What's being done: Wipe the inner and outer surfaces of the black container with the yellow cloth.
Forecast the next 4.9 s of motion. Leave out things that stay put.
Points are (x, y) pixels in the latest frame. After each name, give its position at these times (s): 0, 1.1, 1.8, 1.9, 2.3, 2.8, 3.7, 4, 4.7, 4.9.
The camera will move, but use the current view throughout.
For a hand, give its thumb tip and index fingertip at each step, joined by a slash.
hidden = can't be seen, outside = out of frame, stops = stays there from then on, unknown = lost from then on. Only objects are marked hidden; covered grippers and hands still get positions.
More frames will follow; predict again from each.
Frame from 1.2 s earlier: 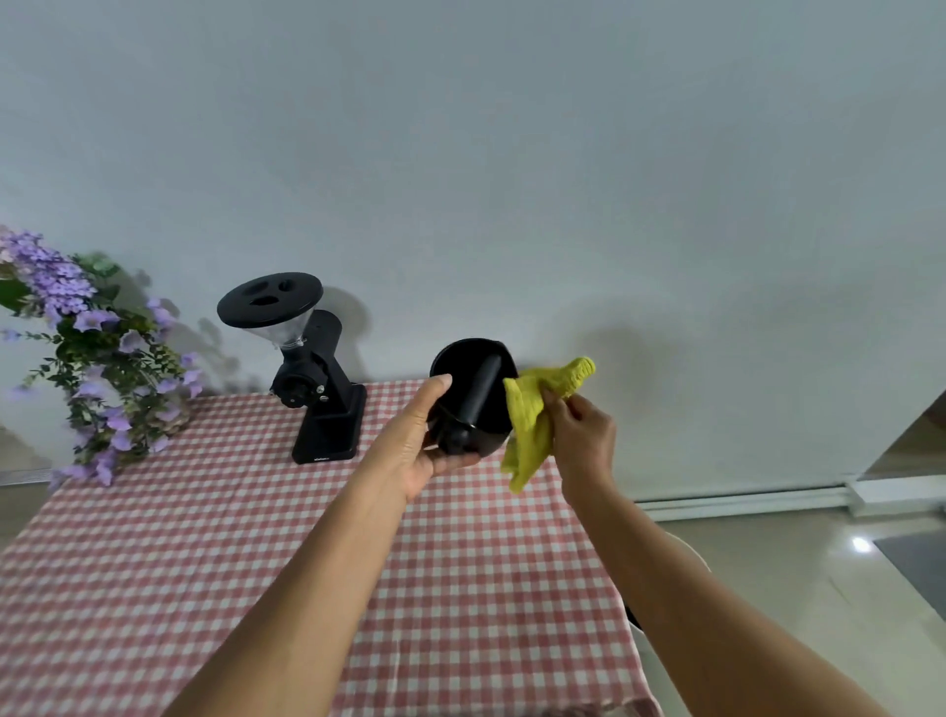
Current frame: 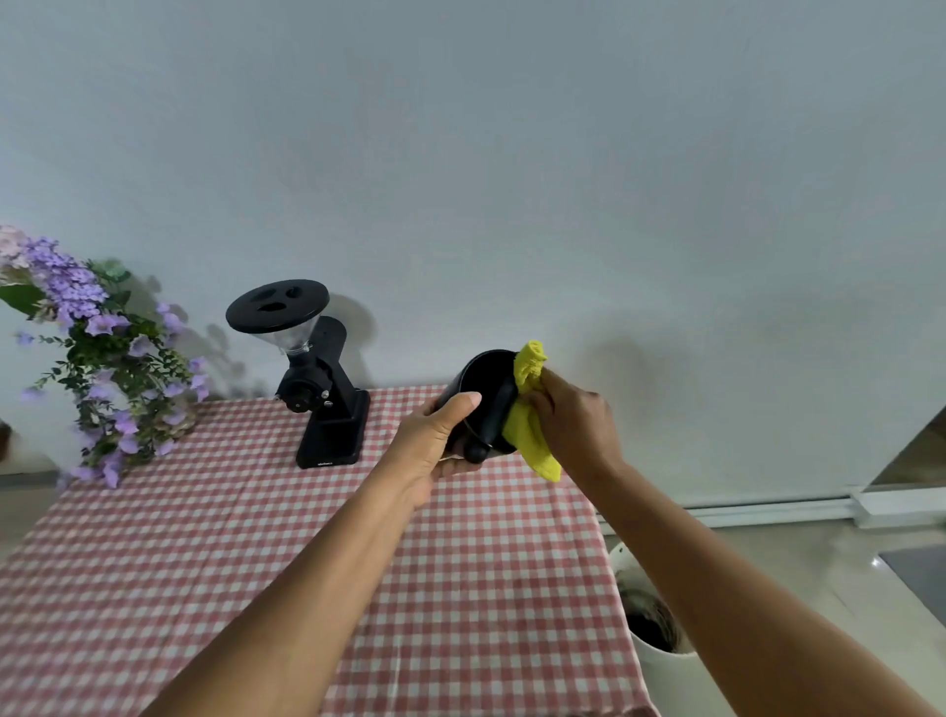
black container with crossbar: (486, 404) (490, 409) (486, 408) (482, 405) (481, 412) (463, 406) (441, 492) (434, 525) stops
yellow cloth: (528, 414) (509, 473) (537, 419) (531, 427) (524, 419) (507, 466) (481, 498) (467, 531) (495, 536) (517, 555)
left hand: (480, 398)/(477, 400) (472, 394)/(486, 419) (471, 390)/(474, 407) (469, 389)/(471, 404) (470, 400)/(473, 413) (451, 397)/(451, 411) (409, 472)/(418, 480) (401, 515)/(406, 506) (496, 548)/(490, 506) (517, 551)/(509, 538)
right hand: (537, 393)/(537, 392) (497, 443)/(479, 419) (530, 393)/(520, 374) (528, 402)/(535, 422) (525, 397)/(527, 404) (513, 437)/(512, 442) (471, 466)/(479, 477) (460, 500)/(467, 513) (514, 500)/(514, 508) (535, 510)/(572, 477)

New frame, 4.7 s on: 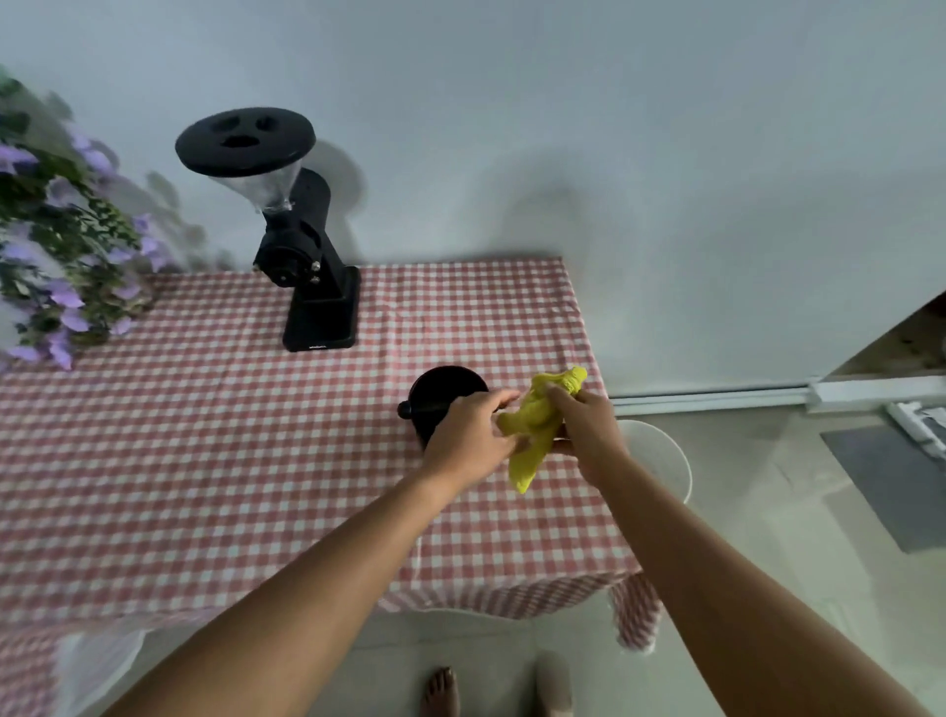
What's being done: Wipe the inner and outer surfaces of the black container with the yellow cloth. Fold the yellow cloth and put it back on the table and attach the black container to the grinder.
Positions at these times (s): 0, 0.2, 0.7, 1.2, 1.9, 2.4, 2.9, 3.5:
black container with crossbar: (445, 405) (445, 405) (445, 405) (445, 405) (445, 405) (450, 412) (433, 410) (320, 362)
yellow cloth: (534, 424) (559, 444) (597, 462) (617, 500) (584, 512) (574, 506) stops
left hand: (531, 436)/(521, 393) (553, 439)/(541, 425) (576, 466)/(582, 435) (573, 470)/(570, 465) (520, 477)/(517, 459) (436, 412)/(424, 393) (385, 409)/(379, 390) (260, 351)/(258, 336)
right hand: (546, 388)/(543, 396) (572, 398)/(608, 365) (632, 480)/(630, 452) (654, 481)/(662, 478) (610, 468)/(606, 448) (514, 400)/(513, 393) (466, 388)/(457, 381) (333, 340)/(334, 331)

